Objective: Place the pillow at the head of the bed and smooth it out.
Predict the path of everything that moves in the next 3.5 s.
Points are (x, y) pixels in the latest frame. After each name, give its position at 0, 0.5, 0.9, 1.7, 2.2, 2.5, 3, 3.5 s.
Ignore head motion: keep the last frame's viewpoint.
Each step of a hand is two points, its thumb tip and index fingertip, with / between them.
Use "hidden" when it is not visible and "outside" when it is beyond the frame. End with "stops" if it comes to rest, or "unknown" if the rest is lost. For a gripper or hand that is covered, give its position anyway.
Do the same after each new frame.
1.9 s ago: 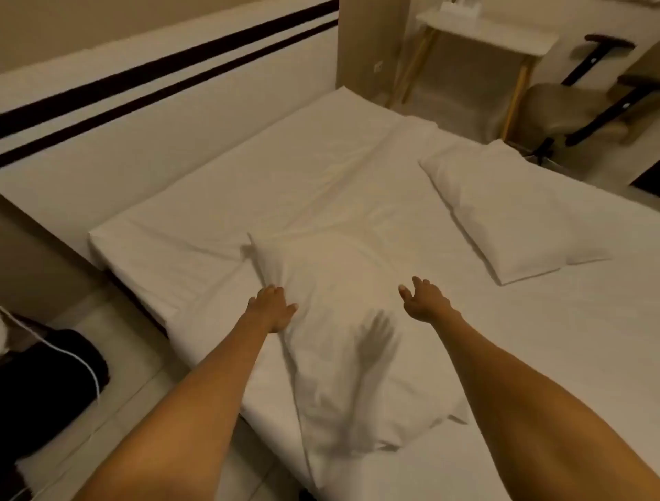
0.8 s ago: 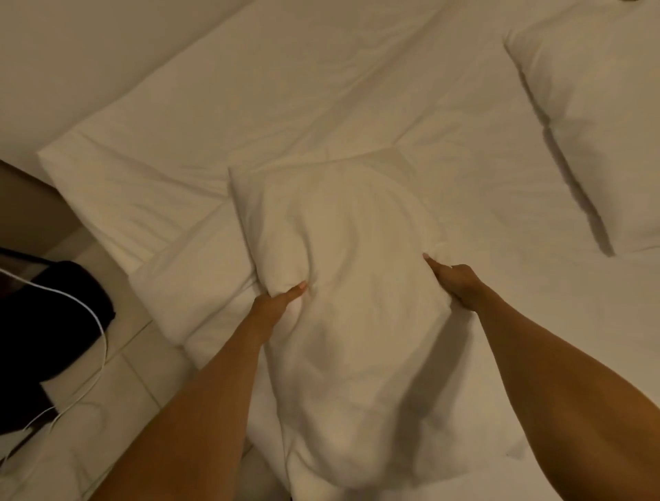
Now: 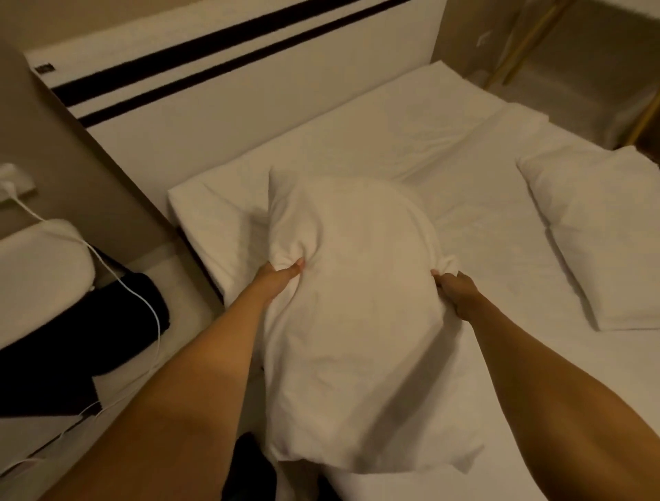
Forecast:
white pillow: (366, 315) (270, 249) (233, 209) (238, 145) (257, 143) stops
left hand: (306, 257)/(288, 259) (224, 189)/(221, 197) (201, 155)/(201, 164) (237, 118)/(237, 111) (261, 129)/(262, 123) (262, 140)/(263, 133) (262, 142)/(257, 132) (224, 171)/(210, 166)
right hand: (432, 271)/(443, 276) (354, 220)/(369, 229) (317, 190)/(334, 199) (301, 165)/(315, 178) (299, 173)/(316, 183) (288, 167)/(303, 163) (293, 144)/(302, 133) (315, 149)/(323, 141)

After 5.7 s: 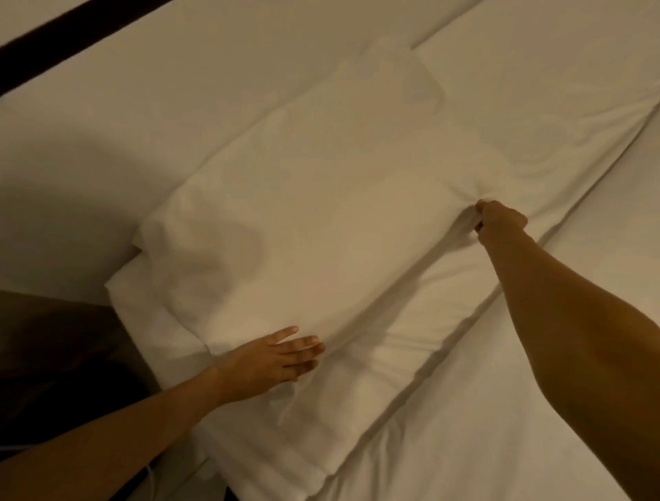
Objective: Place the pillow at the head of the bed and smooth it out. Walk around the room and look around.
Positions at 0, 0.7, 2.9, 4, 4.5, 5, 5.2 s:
white pillow: (320, 212) (312, 208) (321, 220) (336, 220) stops
left hand: (285, 375)/(309, 363) (228, 283)/(225, 244) (115, 251)/(106, 241) (130, 268)/(129, 232) outside unknown
right hand: (477, 206)/(480, 209) (320, 242)/(331, 214) (289, 495)/(274, 478) (261, 437)/(296, 400) unknown

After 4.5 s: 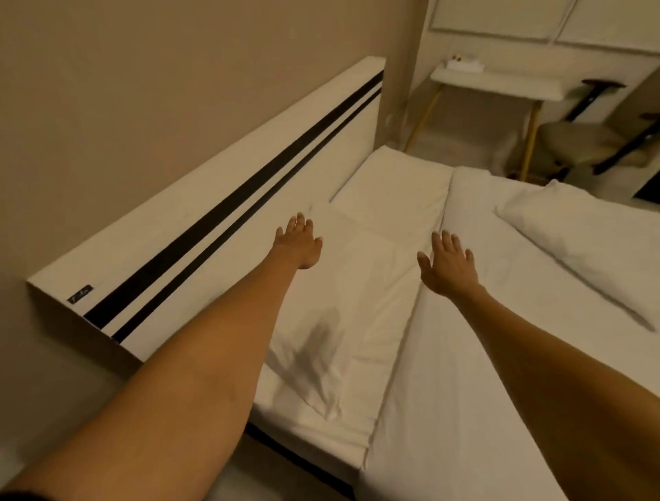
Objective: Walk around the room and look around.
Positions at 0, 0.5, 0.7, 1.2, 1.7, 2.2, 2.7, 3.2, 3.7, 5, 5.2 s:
left hand: (317, 236)/(307, 217) (537, 182)/(508, 147) outside outside unknown
right hand: (421, 252)/(437, 231) outside outside unknown

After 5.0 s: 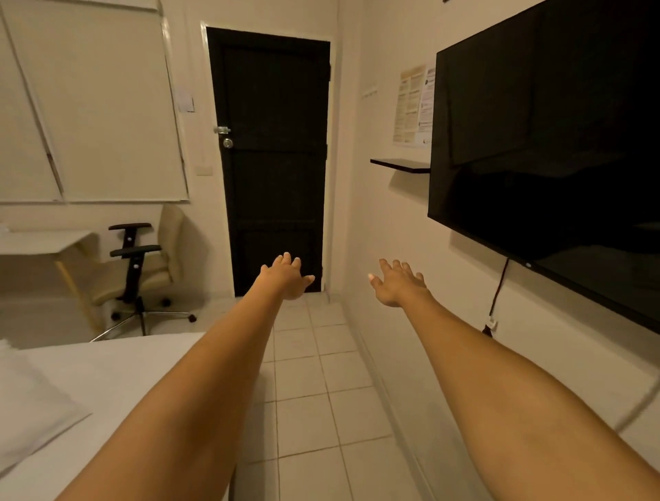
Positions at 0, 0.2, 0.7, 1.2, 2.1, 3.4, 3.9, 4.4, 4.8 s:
left hand: (311, 277)/(297, 255) (295, 250)/(285, 234) (291, 219)/(283, 208) (273, 199)/(263, 192) (217, 187)/(206, 182) (66, 210)/(42, 211) outside outside outside
right hand: (371, 275)/(383, 258) (346, 248)/(358, 237) (326, 214)/(336, 206) (300, 193)/(305, 186) (239, 182)/(240, 178) (82, 195)/(72, 193) (2, 215)/outside outside outside

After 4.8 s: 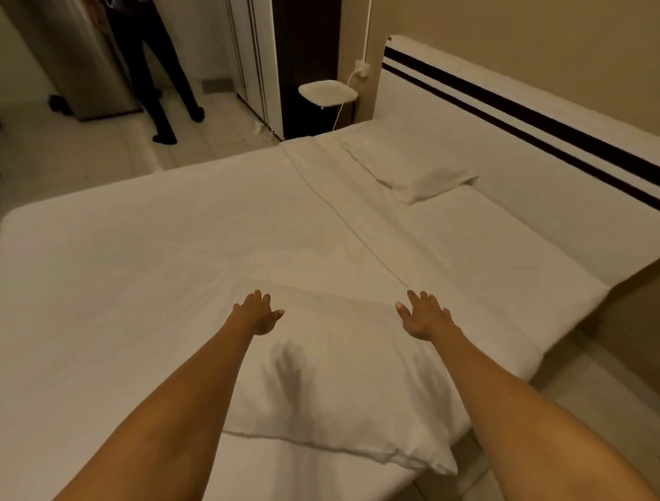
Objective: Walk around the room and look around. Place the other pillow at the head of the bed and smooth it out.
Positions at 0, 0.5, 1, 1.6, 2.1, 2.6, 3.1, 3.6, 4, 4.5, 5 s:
white pillow: (335, 372) (335, 372) (326, 367) (354, 351) (431, 299) (508, 257) (529, 229) (516, 220) (498, 228) stops
left hand: (281, 308)/(264, 292) (263, 359)/(235, 367) (263, 374)/(241, 429) (288, 345)/(273, 370) (368, 274)/(340, 287) (442, 230)/(410, 243) (469, 207)/(443, 221) (469, 202)/(448, 215) (449, 214)/(433, 224) (468, 198)/(458, 188) (480, 202)/(471, 194)
right hand: (399, 303)/(411, 290) (361, 300)/(367, 291) (341, 307)/(352, 301) (375, 298)/(381, 296) (473, 252)/(478, 254) (542, 219)/(544, 223) (558, 203)/(560, 210) (547, 200)/(552, 206) (527, 210)/(533, 215) (522, 204)/(525, 199) (528, 222)/(535, 220)

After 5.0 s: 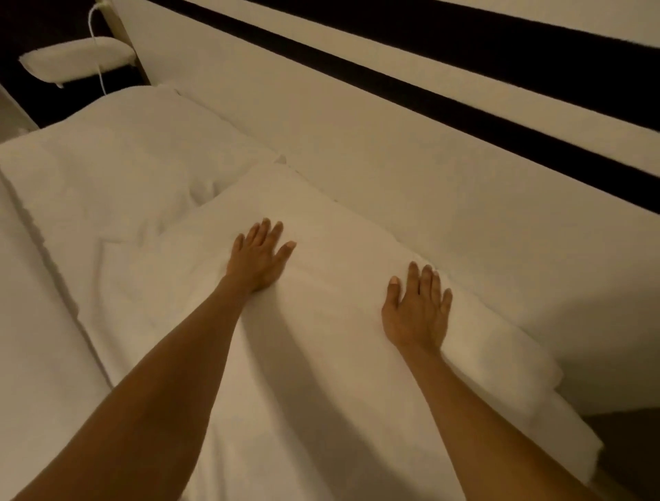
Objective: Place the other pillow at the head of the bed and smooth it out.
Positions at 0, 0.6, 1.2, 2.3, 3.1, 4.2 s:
white pillow: (325, 325) (325, 325) (325, 325) (321, 331) (351, 361) (353, 351)
left hand: (290, 244)/(278, 223) (279, 276)/(269, 246) (230, 319)/(208, 294) (361, 476)/outside outside (368, 461)/(310, 435)
right hand: (398, 282)/(417, 265) (326, 316)/(351, 280) (397, 448)/(424, 407) (519, 337)/(508, 351) (538, 345)/(536, 356) (480, 333)/(481, 305)

